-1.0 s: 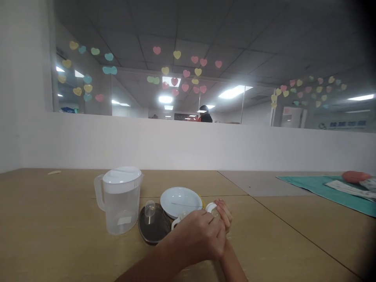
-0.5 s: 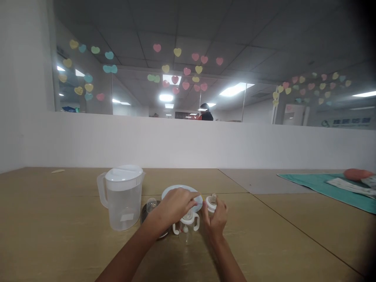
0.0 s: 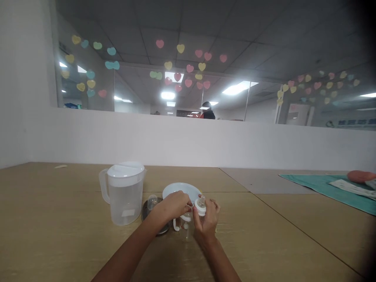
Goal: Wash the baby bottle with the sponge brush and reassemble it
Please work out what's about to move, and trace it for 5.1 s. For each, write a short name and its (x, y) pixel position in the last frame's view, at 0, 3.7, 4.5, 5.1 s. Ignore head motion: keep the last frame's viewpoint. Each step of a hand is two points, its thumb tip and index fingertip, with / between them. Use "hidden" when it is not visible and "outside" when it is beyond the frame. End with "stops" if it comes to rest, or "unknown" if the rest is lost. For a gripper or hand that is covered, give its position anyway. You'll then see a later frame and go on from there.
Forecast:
baby bottle with white handles: (186, 226) (186, 226) (179, 223) (177, 224)
white screw collar ring: (200, 207) (203, 194) (187, 206) (183, 210)
silicone nipple with weighted straw: (201, 201) (201, 185) (189, 201) (183, 203)
right hand: (196, 207)/(200, 197) (198, 187)/(194, 191) (187, 205)/(190, 197) (180, 212)/(184, 200)

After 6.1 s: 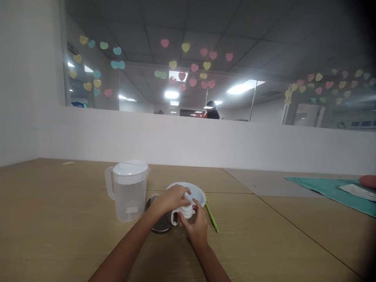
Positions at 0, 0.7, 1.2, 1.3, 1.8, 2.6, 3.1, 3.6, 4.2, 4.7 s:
white screw collar ring: (187, 208) (188, 209) (189, 209) (189, 211) (187, 209) (186, 206) (188, 210) (188, 209) (189, 215) (194, 214)
clear dome bottle cap: (155, 199) (155, 199) (155, 199) (155, 199) (155, 199) (157, 200) (188, 202) (188, 201) (191, 208) (195, 207)
left hand: (191, 202)/(192, 193) (186, 205)/(198, 199) (191, 209)/(198, 185) (192, 208)/(195, 185) (190, 206)/(197, 191) (163, 194)/(163, 192) (187, 208)/(192, 197) (186, 208)/(190, 196) (188, 213)/(191, 200) (189, 209)/(194, 202)

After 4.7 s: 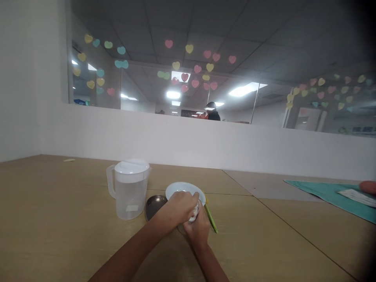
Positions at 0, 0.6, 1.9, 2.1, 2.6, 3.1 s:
white screw collar ring: (193, 215) (197, 211) (190, 211) (190, 211) (189, 207) (187, 180)
clear dome bottle cap: (196, 208) hidden (192, 202) (192, 203) (188, 203) (181, 178)

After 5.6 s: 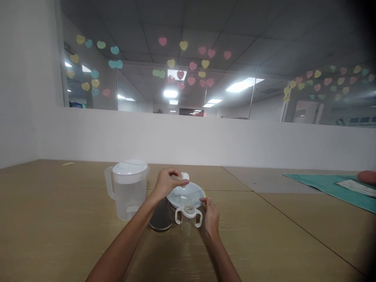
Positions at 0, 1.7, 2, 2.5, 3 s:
clear plastic pitcher with white lid: (129, 190) (129, 190) (129, 190) (132, 189) (149, 171)
white screw collar ring: (184, 177) hidden (198, 202) (185, 203) (185, 203)
silicone nipple with weighted straw: (179, 178) hidden hidden (179, 197) (179, 197)
clear dome bottle cap: (176, 177) (180, 185) (183, 193) stops
left hand: (189, 180)/(179, 179) (183, 179)/(184, 171) (125, 154)/(119, 154) (121, 156)/(123, 162) (166, 163)/(165, 156)

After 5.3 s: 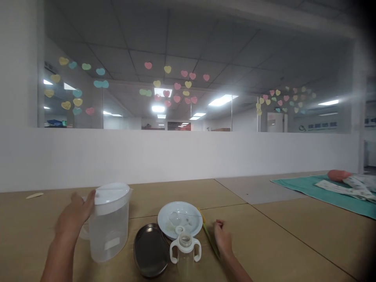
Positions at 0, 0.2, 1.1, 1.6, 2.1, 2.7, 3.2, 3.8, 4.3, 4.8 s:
silicone nipple with weighted straw: (172, 224) (172, 224) hidden hidden hidden (175, 198) (164, 196) (154, 248) (146, 250) (146, 250)
yellow sponge brush with green handle: (208, 234) (206, 230) (204, 229) (203, 233) (204, 231) (197, 214) (199, 214) (199, 212) (199, 214) (198, 215)
right hand: (217, 220)/(215, 222) (204, 229)/(205, 233) (206, 234)/(204, 235) (203, 235)/(203, 234) (205, 232)/(204, 233) (205, 227)/(201, 216) (207, 226)/(202, 214) (205, 224)/(201, 215) (206, 225)/(203, 219) (205, 224)/(200, 219)

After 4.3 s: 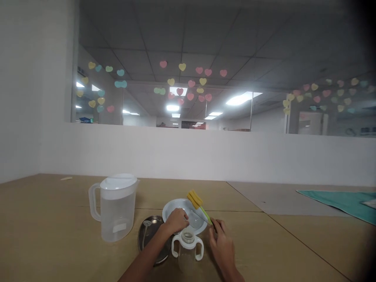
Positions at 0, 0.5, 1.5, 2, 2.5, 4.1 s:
white screw collar ring: (174, 222) (174, 222) (174, 222) (174, 222) (174, 222) (178, 214)
clear dome bottle cap: (184, 215) (187, 216) (177, 188) (169, 191) hidden (161, 241)
left hand: (187, 223)/(187, 221) (189, 215)/(191, 214) (177, 189)/(176, 185) (170, 198)/(169, 187) unknown

